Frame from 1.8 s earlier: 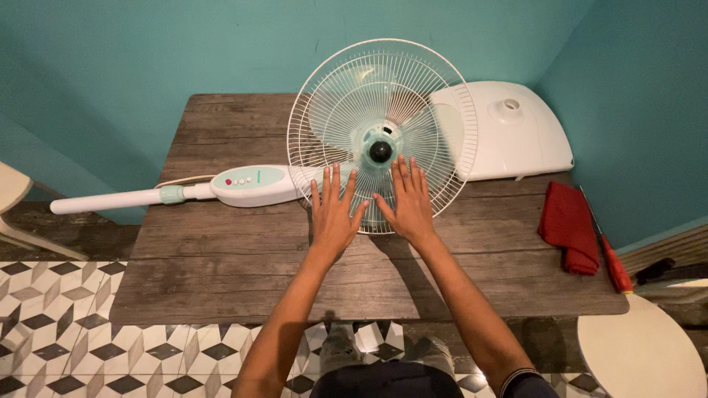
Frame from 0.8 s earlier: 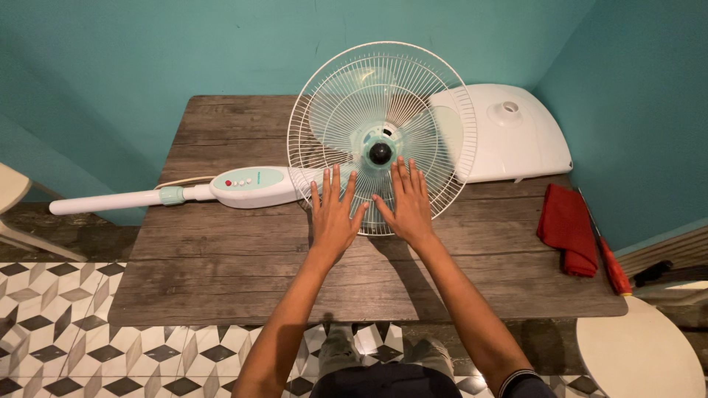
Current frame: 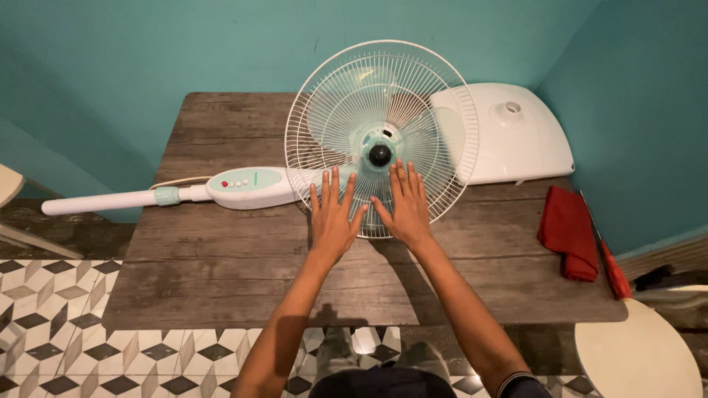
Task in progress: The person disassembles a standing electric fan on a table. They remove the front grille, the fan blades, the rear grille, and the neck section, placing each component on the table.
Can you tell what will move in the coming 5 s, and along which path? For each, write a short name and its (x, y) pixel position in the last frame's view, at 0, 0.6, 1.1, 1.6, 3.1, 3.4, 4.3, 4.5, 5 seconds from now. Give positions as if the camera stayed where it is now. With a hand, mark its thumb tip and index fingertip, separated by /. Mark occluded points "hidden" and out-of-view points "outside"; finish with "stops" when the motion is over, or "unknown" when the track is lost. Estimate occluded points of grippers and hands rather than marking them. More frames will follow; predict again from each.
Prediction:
left hand: (366, 206)/(352, 173) (366, 198)/(350, 167) (367, 195)/(349, 166) (356, 184)/(341, 151) (356, 160)/(370, 133) (355, 162)/(371, 132) (365, 156)/(372, 135) stops
right hand: (373, 198)/(394, 165) (373, 190)/(396, 154) (371, 182)/(390, 147) (359, 176)/(378, 140) (368, 145)/(385, 130) (369, 146)/(382, 127) (372, 150)/(386, 132) (374, 153)/(381, 130) (372, 155)/(380, 134)

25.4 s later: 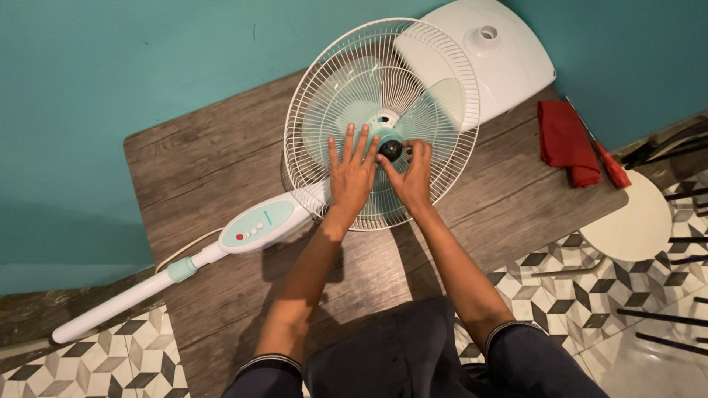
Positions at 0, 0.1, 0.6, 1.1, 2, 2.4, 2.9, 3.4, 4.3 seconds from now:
black blade cap knob: (391, 150) (390, 150) (391, 151) (389, 151) (391, 155) (405, 162) (441, 184) (487, 187) (530, 174)
left hand: (377, 164)/(378, 136) (378, 163)/(379, 136) (377, 164)/(378, 136) (379, 165)/(378, 137) (378, 165)/(379, 137) (386, 171)/(377, 138) (428, 198)/(430, 175) (478, 195)/(481, 189) (507, 203)/(523, 173)
right hand: (380, 158)/(405, 143) (378, 159)/(406, 141) (381, 157)/(405, 148) (383, 164)/(401, 139) (383, 160)/(405, 156) (396, 168)/(417, 160) (432, 191)/(450, 173) (483, 200)/(497, 184) (534, 184)/(540, 178)

